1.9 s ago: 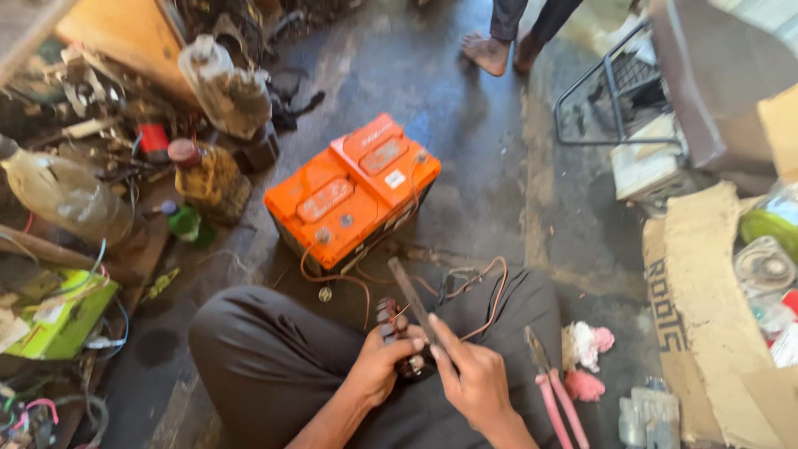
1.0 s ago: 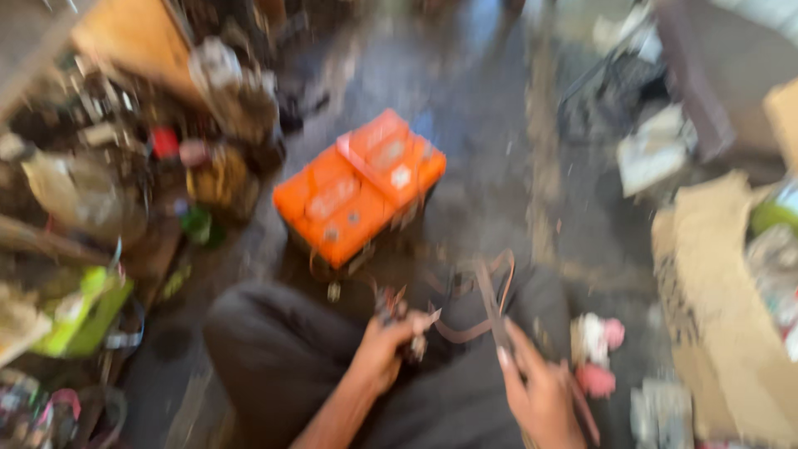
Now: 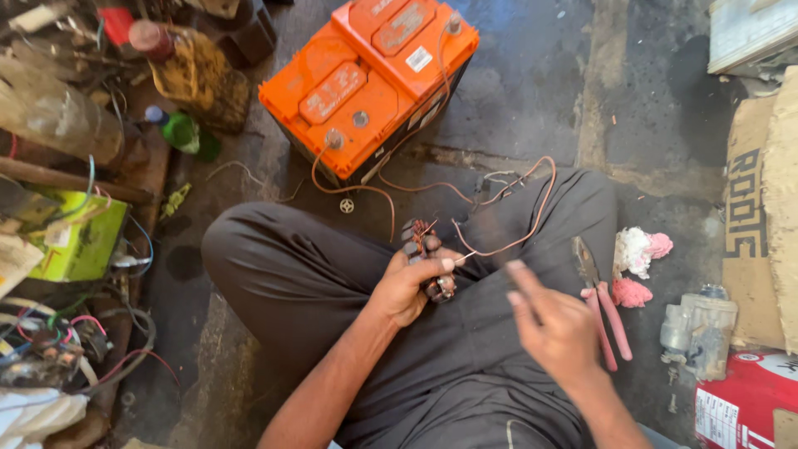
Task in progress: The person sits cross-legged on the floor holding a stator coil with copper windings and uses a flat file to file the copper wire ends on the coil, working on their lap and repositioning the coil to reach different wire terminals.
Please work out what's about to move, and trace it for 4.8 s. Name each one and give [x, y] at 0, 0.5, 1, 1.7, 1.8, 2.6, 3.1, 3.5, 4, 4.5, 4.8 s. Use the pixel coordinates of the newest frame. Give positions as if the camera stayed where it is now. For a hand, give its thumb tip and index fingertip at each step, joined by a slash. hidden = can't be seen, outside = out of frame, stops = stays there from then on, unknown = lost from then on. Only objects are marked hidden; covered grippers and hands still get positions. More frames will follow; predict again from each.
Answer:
stator coil with copper windings: [426, 258] [428, 261] [426, 260] [423, 253] [428, 253] [413, 245] [420, 247] [432, 251] [444, 259] [457, 267] [439, 263]
flat metal file: [514, 272] [475, 249] [453, 242] [534, 251] [548, 265] [534, 299] [495, 291] [528, 306] [541, 283] [550, 285] [543, 286]
left hand: [443, 264]/[436, 247] [444, 265]/[437, 249] [438, 262]/[430, 244] [441, 262]/[429, 243] [447, 264]/[433, 246] [445, 259]/[429, 244] [454, 264]/[440, 252] [461, 275]/[453, 249] [426, 277]/[459, 246] [476, 298]/[479, 290] [453, 282]/[454, 281]
right hand: [510, 292]/[513, 260] [499, 283]/[498, 253] [482, 283]/[476, 251] [538, 287]/[538, 256] [543, 285]/[551, 252] [545, 314]/[517, 286] [496, 294]/[482, 271] [536, 313]/[532, 281] [553, 306]/[552, 281] [547, 304]/[554, 280] [529, 296]/[539, 271]

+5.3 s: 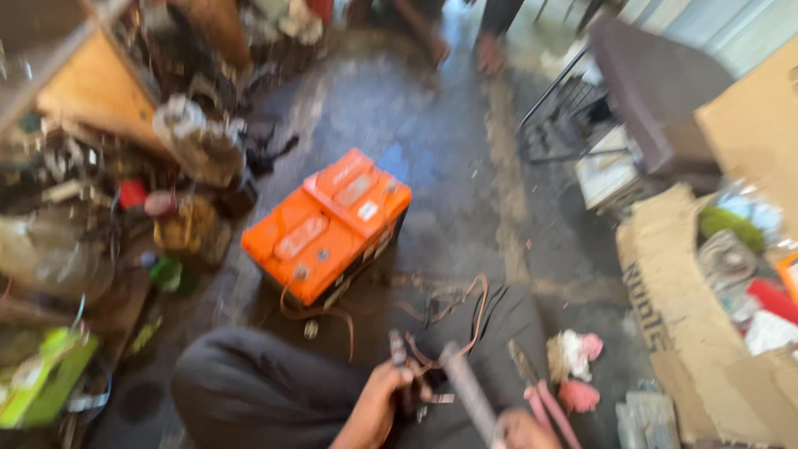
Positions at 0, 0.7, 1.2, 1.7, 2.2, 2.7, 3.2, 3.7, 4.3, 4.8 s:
stator coil with copper windings: [403, 368] [405, 371] [391, 370] [386, 361] [381, 375] [384, 377] [392, 376] [404, 368] [403, 375] [406, 386]
flat metal file: [474, 402] [462, 377] [462, 377] [462, 377] [462, 377] [462, 377] [462, 377] [462, 377] [462, 389] [400, 363]
coiled length of orange wire: hidden hidden outside [499, 135] [529, 146] [533, 265] [571, 256] [561, 266] stops
small round tin with yellow lid: hidden hidden hidden [551, 62] [602, 130] [575, 294] [581, 300] [557, 302] stops
left hand: [411, 376]/[421, 377] [419, 381]/[424, 381] [415, 368]/[421, 370] [409, 359]/[417, 360] [388, 378]/[396, 376] [387, 395]/[394, 393] [398, 393]/[407, 385] [432, 399]/[431, 383] [413, 384]/[419, 382] [417, 393]/[424, 391]
right hand: [493, 406]/[497, 383] [508, 394]/[504, 366] [586, 12]/[538, 32] [593, 2]/[530, 35] [631, 83]/[580, 102] [551, 285]/[567, 265] [555, 276]/[588, 276] [521, 382]/[522, 366] [475, 399]/[480, 383] [441, 397]/[440, 378]

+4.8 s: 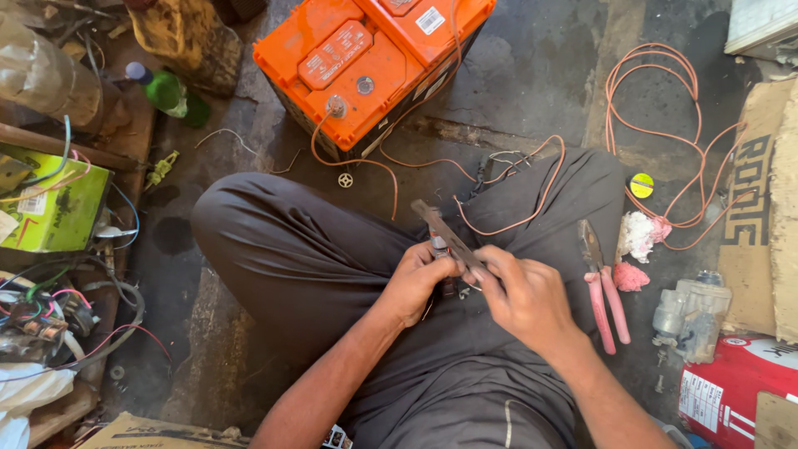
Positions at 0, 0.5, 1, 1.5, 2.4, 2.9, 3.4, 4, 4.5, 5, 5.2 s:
stator coil with copper windings: [443, 256] [436, 243] [435, 246] [429, 244] [428, 242] [428, 243] [426, 244] [428, 244] [428, 245] [425, 245] [427, 236]
flat metal file: [464, 254] [492, 255] [540, 263] [516, 263] [462, 236] [499, 246] [535, 253] [526, 250] [534, 241] [515, 251] [576, 278]
left hand: [455, 264]/[462, 262] [450, 255]/[459, 252] [447, 252]/[456, 248] [444, 250]/[452, 250] [439, 248]/[447, 246] [441, 249]/[451, 246] [436, 248]/[446, 244] [437, 248]/[446, 246] [434, 250]/[443, 247] [433, 248]/[439, 247] [444, 253]/[449, 245]
right hand: [484, 274]/[487, 256] [503, 278]/[514, 260] [544, 282]/[550, 269] [513, 277]/[516, 263] [474, 261]/[474, 244] [498, 269]/[501, 252] [526, 274]/[530, 257] [519, 268]/[521, 252] [525, 262]/[527, 248] [515, 271]/[515, 253] [556, 276]/[566, 255]

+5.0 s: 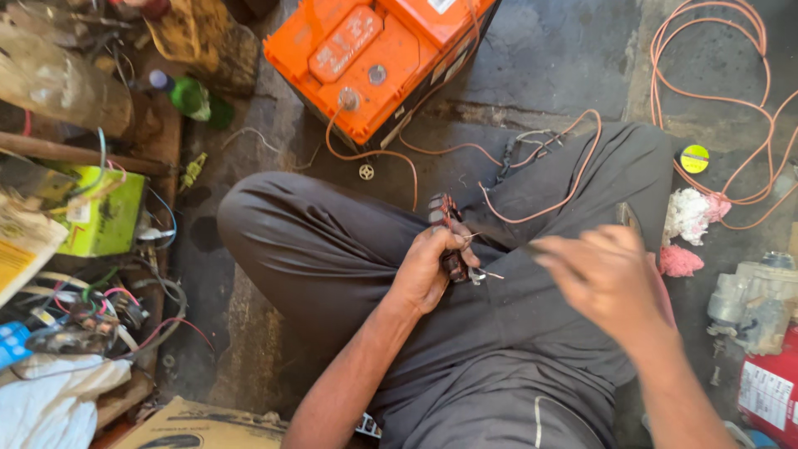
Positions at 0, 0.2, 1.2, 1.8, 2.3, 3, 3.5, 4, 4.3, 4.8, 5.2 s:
stator coil with copper windings: [448, 236] [449, 227] [474, 242] [484, 257] [487, 265] [506, 284] [516, 293] [512, 293] [501, 273] stops
flat metal file: [530, 248] [594, 275] [544, 209] [526, 249] [539, 288] [550, 276] [556, 285] [562, 304] [534, 308] [548, 287] [542, 278]
left hand: [456, 238]/[463, 238] [467, 244]/[473, 235] [490, 271]/[495, 256] [504, 290]/[514, 268] [506, 298]/[518, 280] [525, 322]/[536, 303] [532, 328]/[541, 312] [524, 314]/[536, 300] [515, 291]/[528, 284] [515, 279]/[526, 273] [513, 273]/[527, 264]
right hand: [542, 261]/[541, 243] [586, 266]/[598, 244] [546, 194]/[559, 185] [530, 240]/[544, 222] [550, 277]/[562, 256] [557, 254]/[569, 239] [563, 266]/[571, 249] [563, 285]/[575, 250] [517, 360]/[551, 291] [548, 351]/[562, 299] [547, 331]/[559, 277]

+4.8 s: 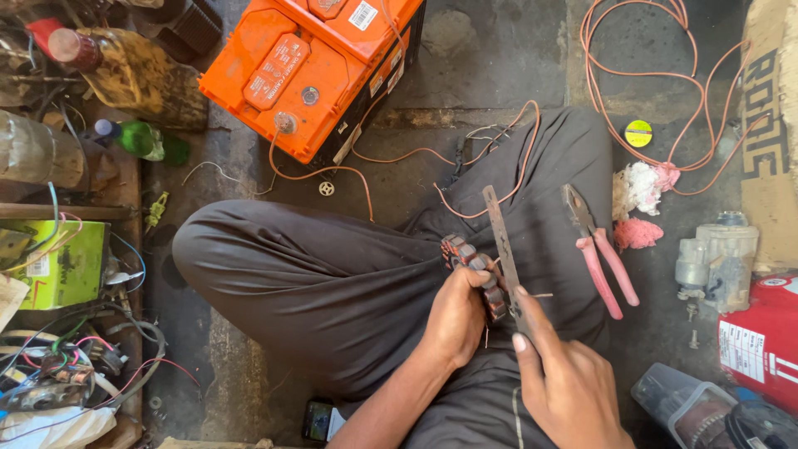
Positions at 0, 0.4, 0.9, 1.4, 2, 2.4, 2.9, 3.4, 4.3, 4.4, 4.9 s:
stator coil with copper windings: [476, 272] [471, 269] [467, 276] [476, 275] [476, 273] [480, 282] [484, 288] [483, 290] [489, 295] stops
flat metal file: [511, 277] [501, 269] [497, 278] [523, 245] [508, 240] [538, 201] [559, 203] [543, 201] [512, 257] [518, 235] [515, 258]
left hand: [482, 274]/[492, 267] [479, 268]/[492, 257] [479, 272]/[481, 274] [496, 295]/[500, 289] [489, 283]/[499, 277] [493, 297]/[502, 291] [495, 305]/[503, 300] [496, 304]/[505, 300] [495, 306]/[510, 295] stops
right hand: [520, 339]/[525, 287] [513, 320]/[517, 266] [514, 339]/[510, 288] [530, 300]/[532, 250] [517, 295]/[522, 246] [534, 254]/[545, 207] [553, 236]/[563, 184] [543, 239]/[552, 190] [529, 293]/[535, 244] [533, 268]/[542, 221] [531, 294]/[537, 245]

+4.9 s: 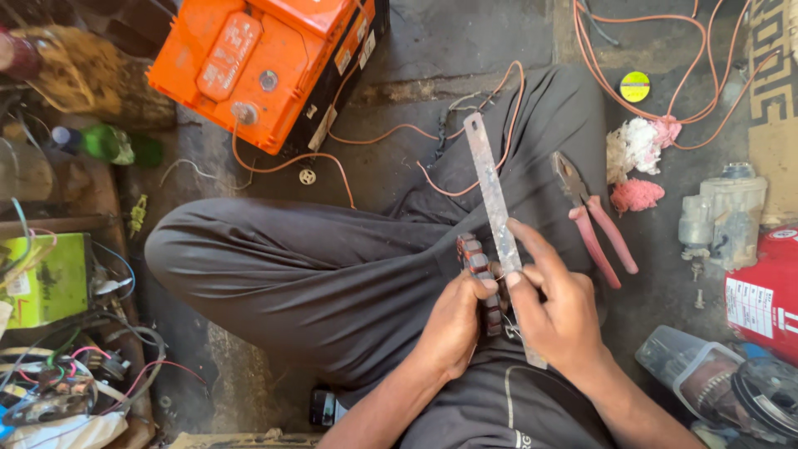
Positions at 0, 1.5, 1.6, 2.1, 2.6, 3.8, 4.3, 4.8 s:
stator coil with copper windings: [480, 277] [461, 275] [461, 277] [454, 276] stops
flat metal file: [503, 237] [487, 238] [492, 237] [506, 270] [459, 254] [465, 255] [442, 242] [481, 261]
left hand: [485, 283]/[501, 274] [479, 268]/[484, 267] [480, 271]/[485, 269] [470, 271]/[471, 272] stops
right hand: [522, 273]/[525, 222] [523, 294]/[506, 245] [525, 288]/[508, 243] [550, 301]/[522, 268] [525, 296]/[498, 265] [528, 299]/[503, 268] [519, 298]/[490, 263] [540, 306]/[515, 272]

